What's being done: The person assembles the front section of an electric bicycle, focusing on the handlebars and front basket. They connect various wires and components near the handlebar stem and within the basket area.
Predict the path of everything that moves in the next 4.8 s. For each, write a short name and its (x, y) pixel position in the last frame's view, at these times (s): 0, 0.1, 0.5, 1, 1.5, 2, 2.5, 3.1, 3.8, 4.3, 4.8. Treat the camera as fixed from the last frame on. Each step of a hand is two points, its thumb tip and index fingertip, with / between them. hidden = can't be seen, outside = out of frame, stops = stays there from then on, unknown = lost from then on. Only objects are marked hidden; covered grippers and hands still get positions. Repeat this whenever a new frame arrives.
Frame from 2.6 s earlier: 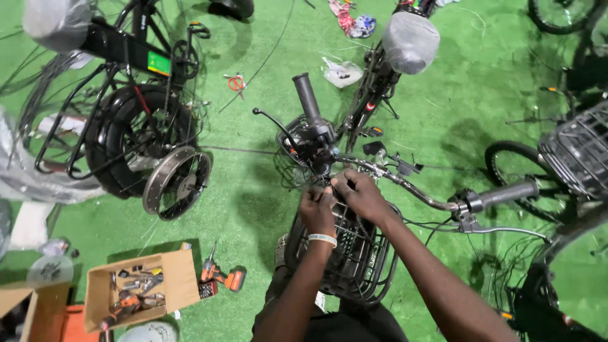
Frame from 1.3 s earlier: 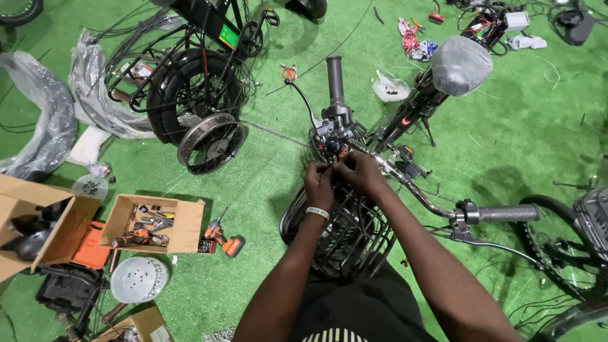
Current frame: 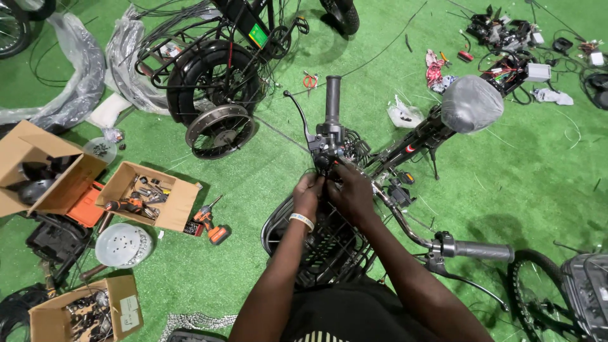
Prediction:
right hand: (327, 183)/(331, 175) (328, 183)/(332, 175) (331, 181)/(331, 174) (328, 187)/(326, 176) (324, 184)/(324, 176) (314, 184)/(322, 178) (312, 196)/(319, 199) (323, 178)/(332, 183) (360, 196)/(364, 183) (320, 189)/(327, 182) (323, 189)/(330, 187)

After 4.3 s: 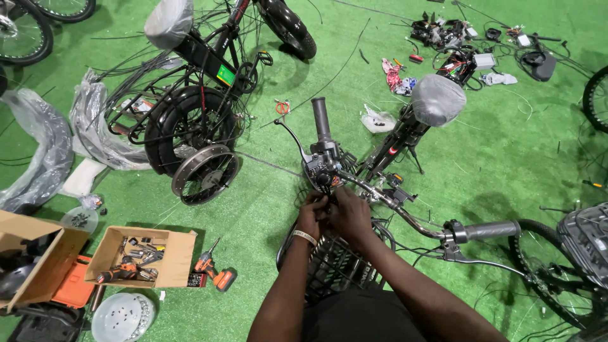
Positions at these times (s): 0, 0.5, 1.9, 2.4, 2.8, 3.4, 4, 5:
black cable bundle with spiral wrap: (328, 198) (327, 196) (326, 197) (329, 204) (330, 202) (330, 198) (331, 211) (329, 197)
left hand: (328, 198)/(323, 196) (330, 201)/(325, 194) (326, 197)/(322, 196) (323, 212)/(331, 216) (326, 210)/(320, 210) (326, 205)/(323, 194) (327, 228)/(333, 228) (332, 205)/(335, 192)

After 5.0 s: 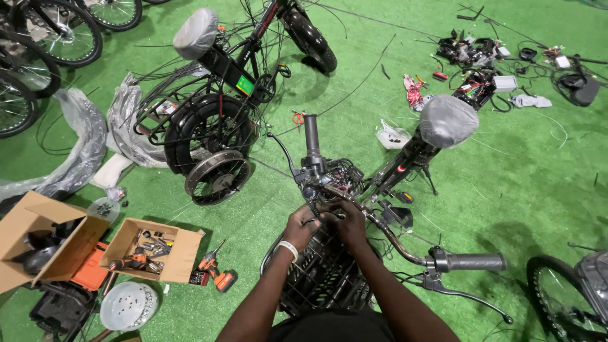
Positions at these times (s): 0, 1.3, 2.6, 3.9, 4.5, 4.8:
black cable bundle with spiral wrap: (316, 213) (317, 212) (317, 219) (319, 223) (325, 223) (321, 216)
left hand: (319, 221)/(323, 209) (321, 225)/(318, 211) (325, 250)/(325, 234) (316, 228)/(317, 233) (331, 259)/(333, 257) (324, 220)/(327, 211)
right hand: (324, 216)/(330, 207) (327, 219)/(326, 206) (319, 227)/(316, 235) (327, 231)/(327, 238) (334, 221)/(332, 218) (336, 222)/(331, 212)

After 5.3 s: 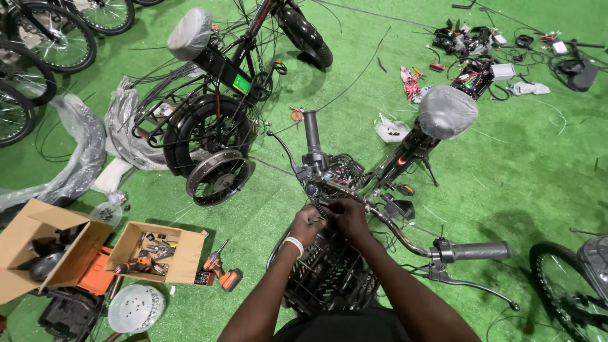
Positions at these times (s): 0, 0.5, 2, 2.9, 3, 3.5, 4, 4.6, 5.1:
left hand: (324, 223)/(324, 218) (319, 223)/(319, 218) (325, 215)/(329, 206) (327, 236)/(332, 242) (341, 259)/(343, 258) (331, 220)/(326, 216) (333, 223)/(329, 215) (328, 223)/(325, 218) (318, 236)/(315, 241)
right hand: (327, 215)/(327, 206) (338, 223)/(341, 224) (324, 216)/(329, 203) (322, 216)/(322, 229) (322, 222)/(325, 227) (326, 222)/(327, 220) (340, 218)/(332, 206) (332, 218)/(328, 217) (328, 223)/(334, 244)

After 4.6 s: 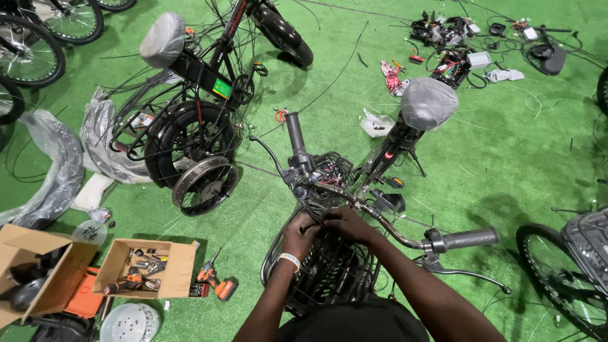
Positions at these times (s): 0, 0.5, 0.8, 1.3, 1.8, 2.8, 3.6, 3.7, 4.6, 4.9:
left hand: (319, 227)/(316, 221) (310, 241)/(307, 247) (316, 251)/(316, 248) (323, 224)/(319, 220) (318, 227)/(312, 221) (323, 227)/(320, 223) (320, 236)/(322, 234) (319, 243)/(318, 244) (327, 225)/(326, 212) (316, 230)/(321, 223)
right hand: (323, 222)/(319, 221) (319, 228)/(326, 248) (324, 228)/(326, 229) (319, 218)/(324, 211) (324, 222)/(333, 222) (327, 221)/(325, 213) (333, 232)/(339, 230) (330, 235)/(331, 247) (327, 222)/(331, 205) (325, 222)/(332, 212)

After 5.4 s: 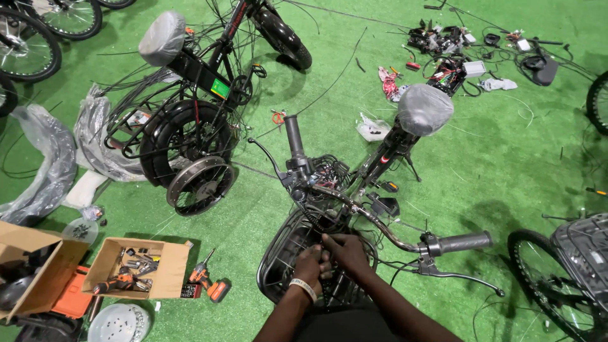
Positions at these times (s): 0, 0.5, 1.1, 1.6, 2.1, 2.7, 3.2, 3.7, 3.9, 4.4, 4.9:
left hand: (319, 246)/(321, 250) (321, 231)/(316, 225) (327, 229)/(319, 220) (320, 245)/(330, 250) (337, 238)/(330, 229) (331, 233)/(323, 231) (335, 248)/(337, 244) (329, 232)/(325, 230) stops
right hand: (322, 237)/(322, 247) (330, 221)/(325, 213) (323, 226)/(327, 222) (330, 235)/(331, 238) (335, 218)/(328, 218) (341, 224)/(330, 224) (339, 233)/(339, 236) (345, 213)/(337, 214) (342, 226)/(335, 225) (337, 221)/(337, 217) (334, 228)/(333, 232)

